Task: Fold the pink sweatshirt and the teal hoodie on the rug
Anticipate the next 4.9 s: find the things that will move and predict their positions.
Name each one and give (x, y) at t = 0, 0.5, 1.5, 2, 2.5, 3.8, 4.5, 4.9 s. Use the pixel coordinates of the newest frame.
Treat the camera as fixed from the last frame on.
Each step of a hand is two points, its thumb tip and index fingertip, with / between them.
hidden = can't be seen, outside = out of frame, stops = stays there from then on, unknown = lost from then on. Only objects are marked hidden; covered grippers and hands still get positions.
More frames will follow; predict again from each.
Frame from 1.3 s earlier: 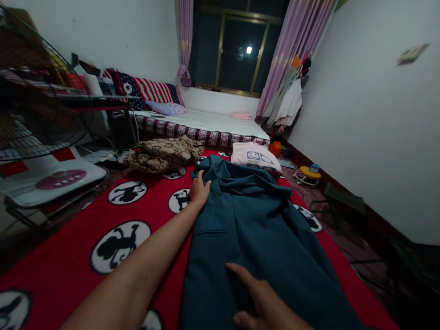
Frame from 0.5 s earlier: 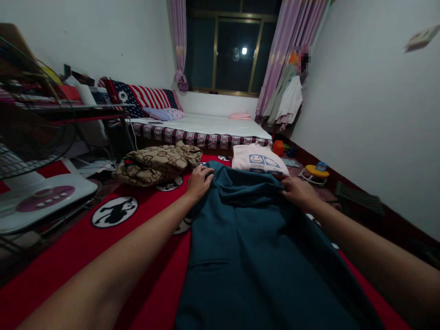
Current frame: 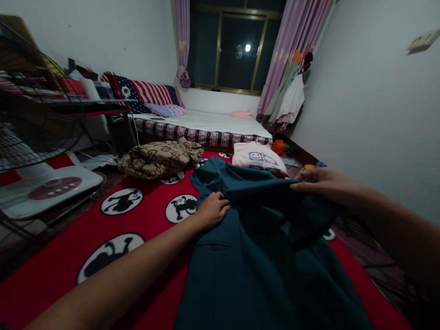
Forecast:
teal hoodie: (253, 240) (249, 248) (251, 225) (251, 224) (251, 228) (253, 234) (234, 222) (233, 220)
left hand: (229, 207)/(231, 205) (224, 209)/(217, 192) (218, 178)/(215, 174) (216, 168)/(215, 169) (211, 162)/(208, 161) (229, 212)/(229, 200) (211, 201)/(208, 184) (213, 204)/(210, 187)
right hand: (289, 183)/(294, 187) (251, 252)/(247, 247) (241, 234)/(238, 232) (238, 238)/(235, 232) (215, 318)/(214, 278) unknown

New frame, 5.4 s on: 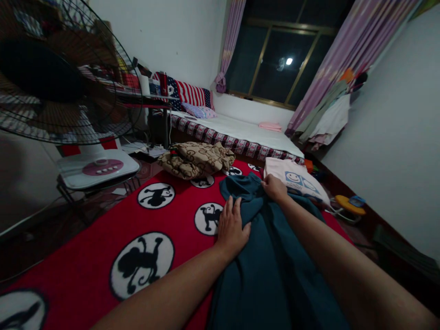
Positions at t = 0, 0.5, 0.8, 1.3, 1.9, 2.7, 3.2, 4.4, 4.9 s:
teal hoodie: (269, 249) (268, 250) (268, 248) (271, 257) (271, 256) (271, 262) (277, 274) (297, 280) (296, 282)
left hand: (247, 222)/(239, 199) (249, 222)/(239, 198) (245, 213)/(239, 198) (241, 212)/(238, 201) (261, 237)/(260, 225) (237, 213)/(241, 206) (235, 211)/(236, 200) (258, 207)/(258, 214) (272, 267)/(275, 264)

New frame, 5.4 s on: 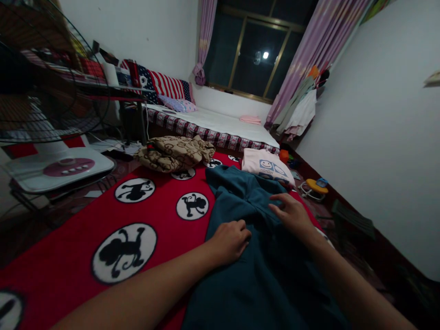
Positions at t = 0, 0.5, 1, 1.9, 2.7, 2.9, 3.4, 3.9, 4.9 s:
teal hoodie: (263, 243) (256, 235) (254, 237) (256, 268) (254, 257) (255, 257) (254, 258) (257, 258) (271, 264)
left hand: (247, 243)/(249, 239) (247, 244)/(249, 239) (242, 232)/(245, 223) (241, 228)/(245, 222) (208, 185)/(208, 192) (217, 183)/(211, 189) (218, 182)/(219, 178) (235, 190)/(230, 181) (232, 201)/(234, 198)
right hand: (270, 204)/(270, 200) (236, 183)/(243, 176) (241, 176)/(249, 164) (244, 218)/(246, 204) (235, 233)/(231, 220) (233, 236)/(230, 224) (232, 236)/(230, 226) (234, 232)/(231, 222) (337, 206)/(323, 201)

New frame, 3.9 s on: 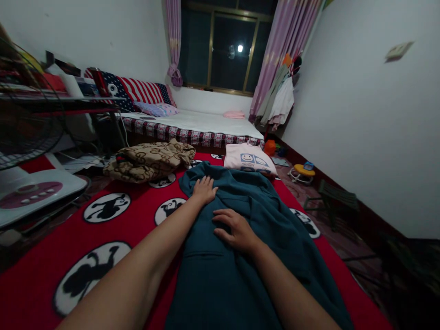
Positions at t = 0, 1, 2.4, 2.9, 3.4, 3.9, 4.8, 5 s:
teal hoodie: (246, 252) (250, 258) (238, 232) (228, 226) (226, 223) (232, 231) (238, 244) (238, 245)
left hand: (217, 188)/(213, 180) (211, 202)/(214, 197) (212, 208)/(213, 197) (207, 209)/(208, 210) (205, 210)/(204, 210) (197, 203)/(198, 205) (203, 213)/(205, 201) (203, 218)/(204, 211)
right hand: (215, 232)/(212, 223) (298, 191)/(289, 188) (233, 176)/(231, 175) (217, 161)/(220, 169) (212, 165)/(214, 169) (229, 189)/(228, 184) (238, 286)/(220, 266) (253, 304)/(226, 311)

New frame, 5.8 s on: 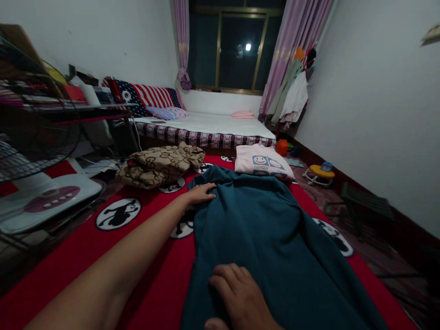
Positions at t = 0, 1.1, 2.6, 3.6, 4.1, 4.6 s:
teal hoodie: (253, 243) (255, 239) hidden (254, 275) (251, 274) (238, 272)
left hand: (215, 197)/(217, 186) (222, 210)/(229, 202) (252, 297)/(268, 278) (237, 206)/(235, 199) (229, 154)/(224, 153) unknown
right hand: (202, 322)/(208, 282) (221, 242)/(220, 217) unknown

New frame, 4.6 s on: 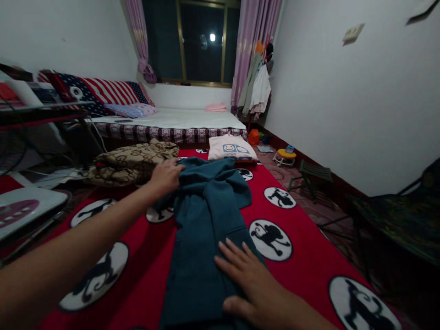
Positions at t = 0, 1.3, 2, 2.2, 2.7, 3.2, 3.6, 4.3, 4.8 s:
teal hoodie: (210, 229) (210, 218) (207, 211) (208, 209) (208, 217) (208, 219) (204, 216) (204, 225) (208, 257)
right hand: (227, 305)/(217, 252) (229, 175)/(229, 174) (228, 172)/(231, 172) (236, 173)/(235, 168) (227, 161)/(228, 155) (226, 168)/(229, 165) (217, 169)/(217, 158) (219, 183)/(217, 185) (230, 237)/(216, 215)

